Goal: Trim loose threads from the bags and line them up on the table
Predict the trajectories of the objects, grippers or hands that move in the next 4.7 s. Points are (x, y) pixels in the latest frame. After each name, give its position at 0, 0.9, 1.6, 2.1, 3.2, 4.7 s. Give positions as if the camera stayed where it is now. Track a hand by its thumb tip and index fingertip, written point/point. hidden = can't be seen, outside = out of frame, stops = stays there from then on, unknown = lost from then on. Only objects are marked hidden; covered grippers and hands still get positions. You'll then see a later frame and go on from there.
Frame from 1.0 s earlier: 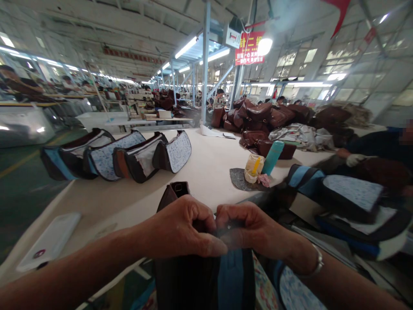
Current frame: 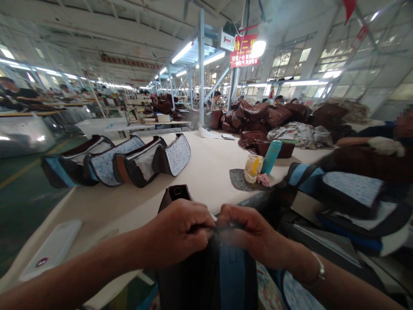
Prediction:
left hand: (204, 233)/(207, 244) (215, 252)/(206, 259) (190, 236)/(188, 240) (215, 241)/(205, 242) (212, 240)/(204, 242) (205, 237)/(201, 245)
right hand: (222, 238)/(227, 237) (234, 261)/(227, 247) (219, 273)/(224, 243) (213, 277)/(219, 229) (218, 235)/(218, 233) (219, 234)/(212, 235)

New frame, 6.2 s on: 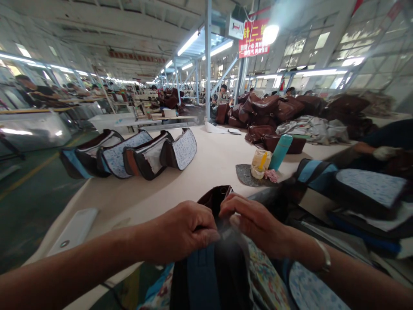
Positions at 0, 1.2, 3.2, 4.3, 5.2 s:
dark bag with blue stripe and floral flap: (210, 258) (209, 259) (337, 203) hidden hidden
left hand: (219, 237)/(205, 244) (202, 236)/(193, 237) unknown
right hand: (230, 226)/(223, 228) (210, 233)/(221, 236) (406, 128)/(407, 143) (249, 175)/(247, 175) (171, 153)/(176, 154)

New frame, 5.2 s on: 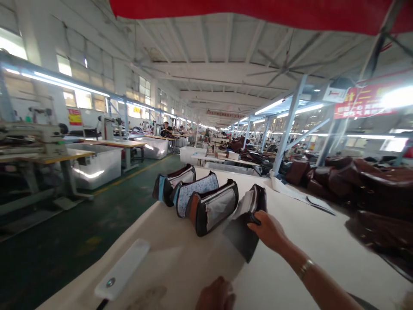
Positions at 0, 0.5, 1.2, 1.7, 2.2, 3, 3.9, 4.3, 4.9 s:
black bag with blue floral flap: (248, 221) outside hidden hidden hidden hidden hidden hidden hidden

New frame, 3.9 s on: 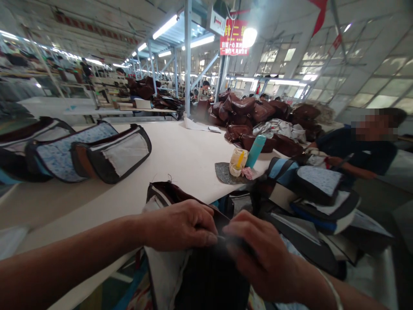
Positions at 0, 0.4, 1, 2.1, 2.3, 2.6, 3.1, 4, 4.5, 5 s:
black bag with blue floral flap: (197, 257) (212, 263) (173, 271) outside outside outside outside outside outside outside
left hand: (218, 245)/(211, 253) (209, 246)/(210, 261) (157, 236)/(149, 243) outside outside outside (156, 293)/(148, 302) (153, 298)/(158, 305) (160, 288)/(163, 299) (178, 284)/(161, 295)
right hand: (237, 241)/(228, 238) (236, 239)/(237, 247) (206, 238)/(202, 230) (162, 296)/(169, 282) (161, 299)/(167, 282) outside/(171, 281) (166, 303)/(180, 273) (177, 295)/(186, 268) (179, 289)/(186, 269) (180, 287)/(190, 268)

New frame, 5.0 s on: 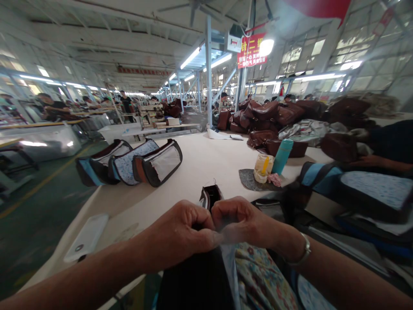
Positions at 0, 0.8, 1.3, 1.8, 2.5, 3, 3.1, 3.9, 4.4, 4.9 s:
black bag with blue floral flap: (200, 263) (200, 258) (201, 257) (204, 259) (208, 260) (210, 263) (212, 263) (217, 262) (209, 262) (218, 258)
left hand: (217, 241)/(207, 247) (211, 239)/(208, 243) (213, 239)/(207, 244) (205, 242)/(214, 248) (204, 230)/(208, 241) (200, 237)/(205, 247) (198, 236)/(206, 246) (212, 231)/(214, 241) (224, 236)/(208, 252) (224, 235)/(211, 250)
right hand: (219, 242)/(224, 235) (217, 237)/(221, 231) (220, 239)/(219, 233) (225, 236)/(224, 231) (221, 235)/(224, 236) (219, 235)/(219, 234) (219, 235)/(219, 234) (233, 236)/(223, 236) (239, 248)/(227, 246) (233, 234)/(236, 244)

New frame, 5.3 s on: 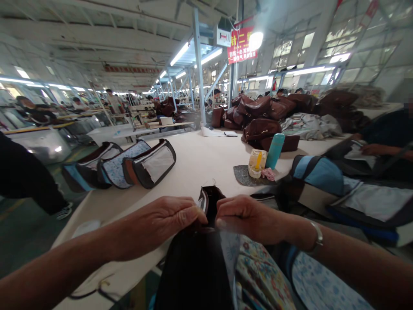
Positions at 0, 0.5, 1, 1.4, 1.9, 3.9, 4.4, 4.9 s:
black bag with blue floral flap: (201, 258) (200, 258) (203, 259) (223, 251) (348, 253) (180, 227) (182, 239) (164, 262)
left hand: (203, 214)/(204, 236) (206, 230)/(195, 242) (200, 228)/(193, 240) (216, 213)/(215, 221) (233, 195)/(237, 181) (170, 199)/(179, 204) (199, 248)/(203, 224) (210, 252)/(204, 233)
right hand: (216, 226)/(231, 236) (216, 243)/(231, 238) (212, 243)/(235, 240) (233, 234)/(257, 235) (324, 165)/(334, 173) unknown

